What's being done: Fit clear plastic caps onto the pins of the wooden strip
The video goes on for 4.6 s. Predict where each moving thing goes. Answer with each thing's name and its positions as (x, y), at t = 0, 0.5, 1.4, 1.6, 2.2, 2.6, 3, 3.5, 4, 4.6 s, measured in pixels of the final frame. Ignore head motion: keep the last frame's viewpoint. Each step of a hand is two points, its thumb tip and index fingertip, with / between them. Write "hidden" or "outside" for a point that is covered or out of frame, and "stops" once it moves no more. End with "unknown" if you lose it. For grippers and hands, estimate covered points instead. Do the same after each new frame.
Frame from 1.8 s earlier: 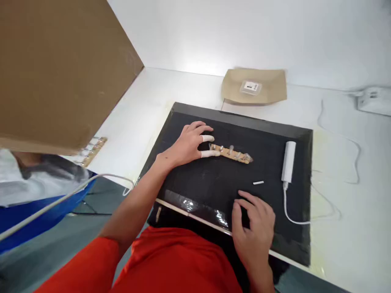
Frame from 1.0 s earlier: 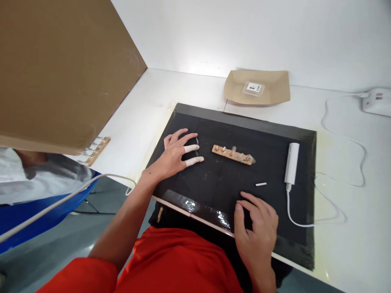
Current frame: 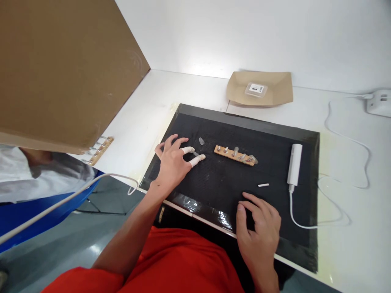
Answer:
narrow clear plastic cap: (195, 153) (198, 156) (194, 152) (199, 142) (219, 147) stops
left hand: (201, 153)/(194, 153) (201, 154)/(196, 156) (197, 148)/(198, 149) (200, 140)/(201, 139) (215, 148)/(217, 145) (214, 148)/(216, 146) (214, 150)/(217, 143) (218, 153)/(216, 146) (216, 151)/(216, 146) (223, 157)/(216, 128)

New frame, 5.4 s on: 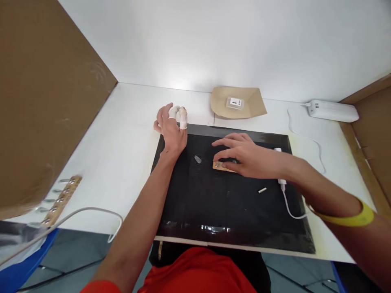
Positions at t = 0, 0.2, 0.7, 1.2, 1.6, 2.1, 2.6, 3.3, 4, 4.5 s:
narrow clear plastic cap: (218, 163) (217, 161) (217, 160) (217, 160) (218, 161) (219, 159) (225, 159) (230, 151) (236, 143) (242, 143)
left hand: (180, 111)/(182, 108) (180, 113)/(182, 108) (181, 112)/(182, 109) (181, 112)/(182, 109) (182, 112)/(182, 109) (183, 112)/(184, 109) (185, 111)/(185, 110) (188, 112)/(186, 109) stops
right hand: (222, 161)/(217, 165) (223, 151)/(213, 160) (220, 158)/(215, 164) (220, 161)/(216, 163) (223, 145)/(214, 149) (225, 155)/(215, 162) (241, 150)/(232, 156) (238, 150)/(227, 157) (236, 142)/(231, 141) (245, 139)/(240, 141)

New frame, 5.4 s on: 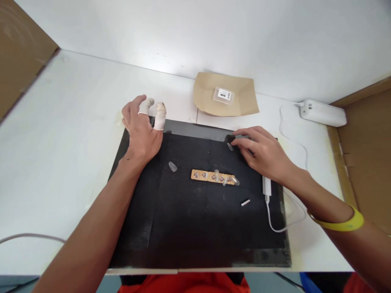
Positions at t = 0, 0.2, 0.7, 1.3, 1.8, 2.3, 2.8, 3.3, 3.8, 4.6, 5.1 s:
narrow clear plastic cap: (230, 146) (230, 147) (232, 149) (234, 149) (215, 175) (199, 175) (198, 172) (200, 170) (203, 168) (205, 174) (205, 172)
right hand: (242, 145)/(231, 145) (236, 149)/(226, 144) (233, 153)/(226, 147) (235, 154)/(230, 148) (214, 178)/(215, 171) (201, 178)/(197, 174) (200, 179)/(196, 170) (202, 177)/(201, 163) (203, 177)/(200, 162) (203, 178)/(205, 175) (201, 175)/(206, 167)

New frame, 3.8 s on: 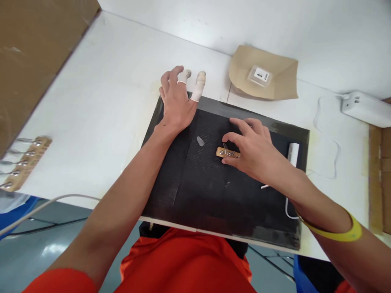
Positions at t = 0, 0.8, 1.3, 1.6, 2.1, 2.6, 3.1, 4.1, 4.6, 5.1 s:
slim clear plastic cap: (243, 152) (243, 152) (243, 152) (243, 152) (243, 152) (243, 152) (243, 152) (243, 152) (237, 164) (232, 167)
left hand: (205, 73)/(195, 76) (206, 73)/(197, 77) (206, 74)/(197, 75) (206, 73)/(198, 76) (206, 70)/(194, 75) (206, 71)/(195, 77) (208, 68)/(196, 75) (229, 168)/(229, 157) (216, 171)/(212, 159) (220, 178)/(217, 165)
right hand: (225, 156)/(223, 141) (226, 156)/(228, 154) (225, 152)/(230, 146) (226, 152)/(229, 152) (229, 156)/(233, 153) (233, 158)/(238, 154) (237, 160)/(225, 147) (240, 176)/(246, 174) (237, 166)/(241, 166) (235, 177)/(235, 173)

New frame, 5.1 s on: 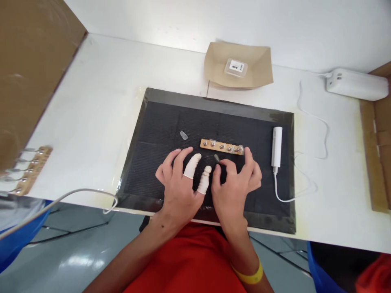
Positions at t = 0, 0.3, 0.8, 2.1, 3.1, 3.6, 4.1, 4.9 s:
wide clear plastic cap: (240, 149) (251, 156) (251, 156) (244, 149) stops
left hand: (202, 168)/(199, 156) (203, 166)/(200, 154) (210, 166)/(208, 154) stops
right hand: (221, 166)/(221, 164) (224, 175)/(227, 173) (236, 168)/(238, 182) (246, 150)/(253, 171) (242, 148)/(241, 145) (242, 148)/(243, 146) (245, 149)/(247, 144) (242, 152)/(245, 147)

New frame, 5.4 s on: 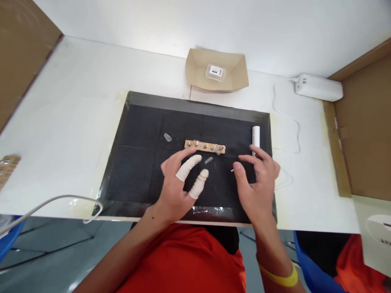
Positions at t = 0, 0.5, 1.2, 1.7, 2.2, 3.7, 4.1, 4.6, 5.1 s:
wide clear plastic cap: (221, 148) (221, 148) (221, 148) (221, 148) (221, 148) (222, 150) (224, 155) (223, 157) (210, 173)
left hand: (201, 170)/(202, 158) (236, 192)/(256, 146) unknown
right hand: (234, 162)/(238, 158) (185, 237)/(219, 169) outside/(170, 251) outside/(170, 240) (229, 168)/(234, 157) (223, 152)/(223, 156) (239, 159)/(239, 162) (227, 160)/(227, 160) (212, 176)/(215, 176)

